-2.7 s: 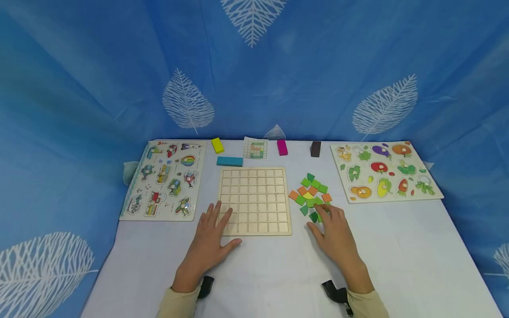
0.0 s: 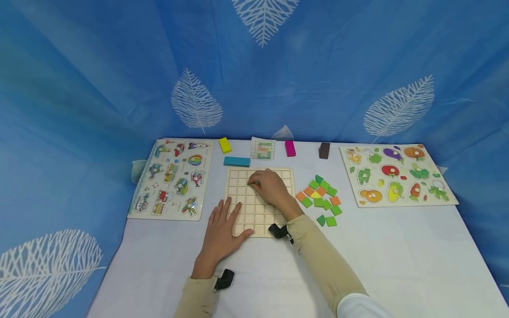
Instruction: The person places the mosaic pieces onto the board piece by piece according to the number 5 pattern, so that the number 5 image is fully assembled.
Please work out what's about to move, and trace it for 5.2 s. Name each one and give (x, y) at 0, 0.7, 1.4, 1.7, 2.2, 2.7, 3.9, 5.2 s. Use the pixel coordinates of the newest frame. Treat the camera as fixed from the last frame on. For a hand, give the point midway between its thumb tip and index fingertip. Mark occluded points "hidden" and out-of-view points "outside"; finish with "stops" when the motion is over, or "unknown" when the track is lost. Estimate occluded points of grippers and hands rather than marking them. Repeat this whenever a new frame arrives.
orange square tile: (300, 196) (301, 197) (302, 197) (303, 197) (280, 197) (251, 191) stops
orange square tile: (309, 191) (309, 191) (309, 191) (309, 191) (309, 191) (309, 191) (310, 189) (267, 201)
right hand: (250, 185) (275, 192) (303, 201) (306, 199) (281, 198) (251, 193) (306, 193) (268, 204)

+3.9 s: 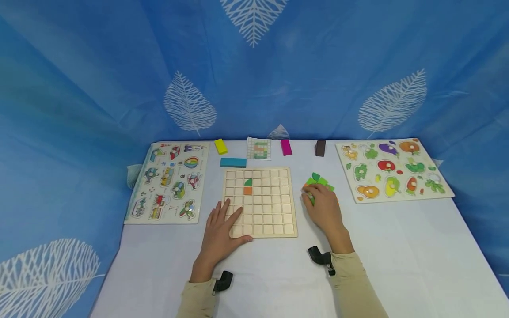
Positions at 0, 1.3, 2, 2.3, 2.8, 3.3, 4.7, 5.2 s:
orange square tile: (306, 187) (264, 201) (248, 199) stops
right hand: (303, 192) (266, 204) (248, 203) (249, 204) (294, 200) (308, 209) (312, 203) (337, 198)

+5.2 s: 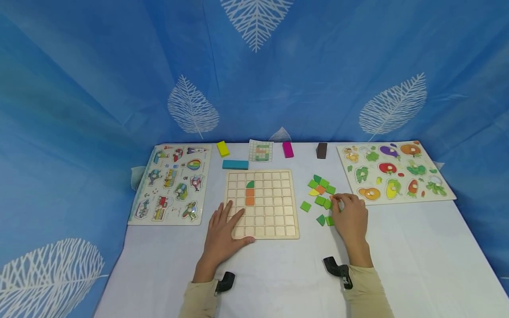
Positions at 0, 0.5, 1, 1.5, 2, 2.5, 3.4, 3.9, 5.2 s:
orange square tile: (335, 200) (337, 197) (295, 197) (260, 202) stops
orange square tile: (320, 190) (320, 190) (320, 190) (320, 190) (320, 190) (320, 190) (324, 193) (323, 194) (287, 199)
right hand: (338, 199) (339, 199) (295, 199) (259, 204) (258, 204) (282, 201) (331, 196) (326, 197) (288, 200)

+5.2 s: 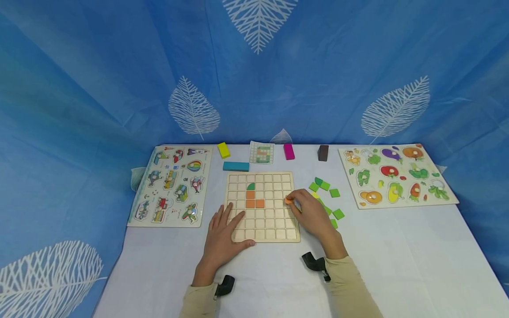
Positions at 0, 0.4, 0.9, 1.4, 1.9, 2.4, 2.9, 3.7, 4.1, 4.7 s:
orange square tile: (288, 201) (276, 203) (269, 204) stops
light green square tile: (307, 208) (307, 208) (307, 208) (307, 208) (307, 208) (307, 208) (306, 210) (308, 209) (306, 203) (271, 187)
right hand: (289, 203) (277, 205) (271, 206) (270, 206) (269, 207) (272, 208) (305, 212) (309, 212) (308, 207) (273, 191)

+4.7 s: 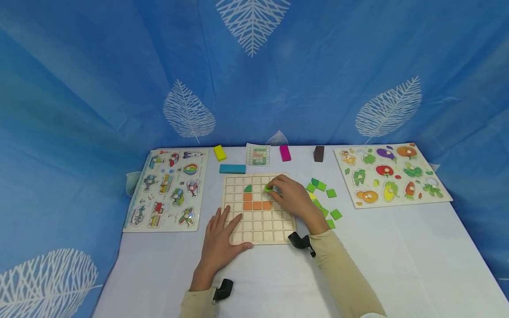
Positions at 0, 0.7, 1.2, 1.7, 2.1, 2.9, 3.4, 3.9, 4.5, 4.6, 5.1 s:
light green square tile: (268, 189) (256, 189) stops
light green square tile: (317, 203) (317, 203) (317, 203) (316, 203) (316, 204) (315, 204) (284, 194) (266, 189) stops
right hand: (270, 192) (257, 191) (258, 193) (282, 193) (317, 205) (318, 206) (287, 195) (266, 190) (266, 191) (267, 191) (303, 191)

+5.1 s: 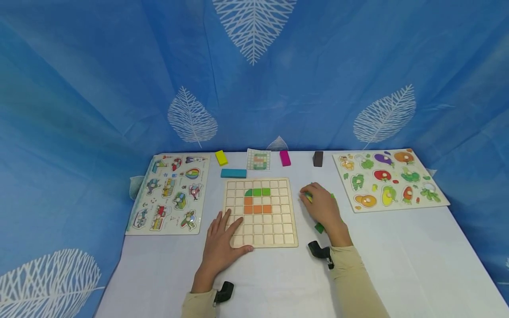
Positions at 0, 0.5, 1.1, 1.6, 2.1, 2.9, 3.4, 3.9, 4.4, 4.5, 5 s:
light green square tile: (330, 197) (330, 197) (331, 200) (301, 192) (276, 191) stops
right hand: (303, 195) (333, 202) (334, 204) (302, 195) (277, 192) (278, 194) (309, 197) (313, 202) stops

